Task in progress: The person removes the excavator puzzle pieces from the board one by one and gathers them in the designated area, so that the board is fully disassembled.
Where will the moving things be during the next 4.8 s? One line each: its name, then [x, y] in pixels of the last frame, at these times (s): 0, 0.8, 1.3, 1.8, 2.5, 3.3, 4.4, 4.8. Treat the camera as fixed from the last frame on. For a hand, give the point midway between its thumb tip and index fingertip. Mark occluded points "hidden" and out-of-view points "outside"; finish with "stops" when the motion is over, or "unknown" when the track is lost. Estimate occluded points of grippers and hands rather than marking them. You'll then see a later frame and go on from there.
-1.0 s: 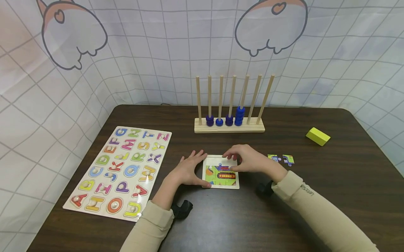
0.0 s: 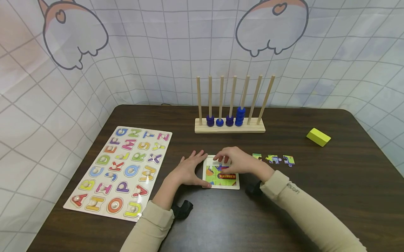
green and orange jigsaw piece: [211, 170] [211, 170] [211, 170] [211, 170] [211, 169] [212, 170] [218, 167] [225, 167]
right hand: [216, 165] [212, 170] [213, 170] [213, 170] [212, 170] [213, 169] [221, 166] [227, 165]

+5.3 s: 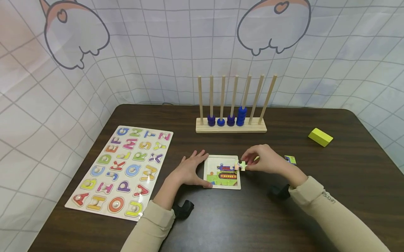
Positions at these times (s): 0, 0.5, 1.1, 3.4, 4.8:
green and orange jigsaw piece: [240, 166] [253, 166] [258, 169] [259, 173] hidden
right hand: [242, 163] [254, 164] [260, 166] [243, 165] [223, 167]

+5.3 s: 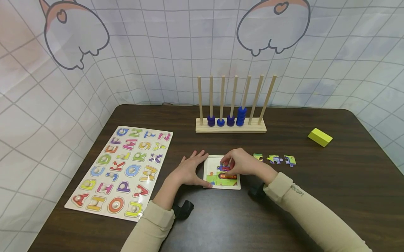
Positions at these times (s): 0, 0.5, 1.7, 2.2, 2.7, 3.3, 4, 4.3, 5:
blue and red center jigsaw piece: [222, 170] [222, 170] [222, 170] [223, 169] [227, 169] [239, 168] [255, 168] [262, 167] [275, 169]
right hand: [221, 168] [221, 169] [221, 169] [222, 169] [226, 168] [238, 167] [254, 166] [261, 166] [274, 167]

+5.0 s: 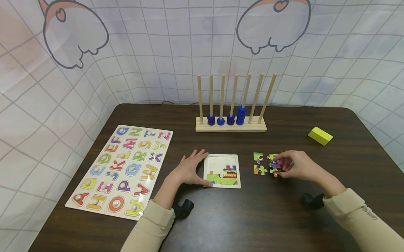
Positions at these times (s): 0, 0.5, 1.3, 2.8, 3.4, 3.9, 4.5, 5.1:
right hand: [274, 166] [276, 168] [276, 167] [245, 166] [234, 166] [230, 169] stops

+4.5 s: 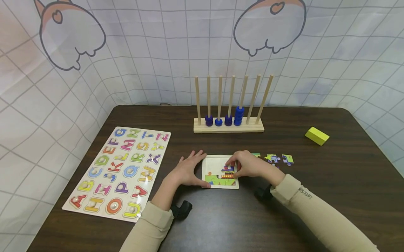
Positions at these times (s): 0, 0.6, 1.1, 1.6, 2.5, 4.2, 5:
purple and red edge jigsaw piece: [229, 171] [229, 170] [229, 170] [231, 169] [248, 168] [287, 169] [289, 171]
right hand: [228, 170] [227, 170] [227, 170] [230, 169] [247, 167] [286, 169] [287, 170]

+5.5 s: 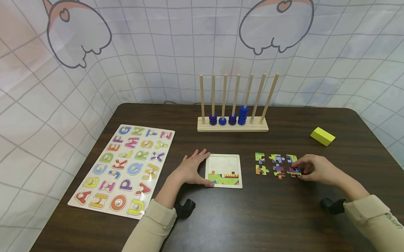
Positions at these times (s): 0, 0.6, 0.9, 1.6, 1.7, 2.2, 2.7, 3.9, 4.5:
right hand: [292, 170] [286, 170] [278, 169] [261, 171] [259, 171] [244, 170] [233, 171] [214, 175] [214, 177]

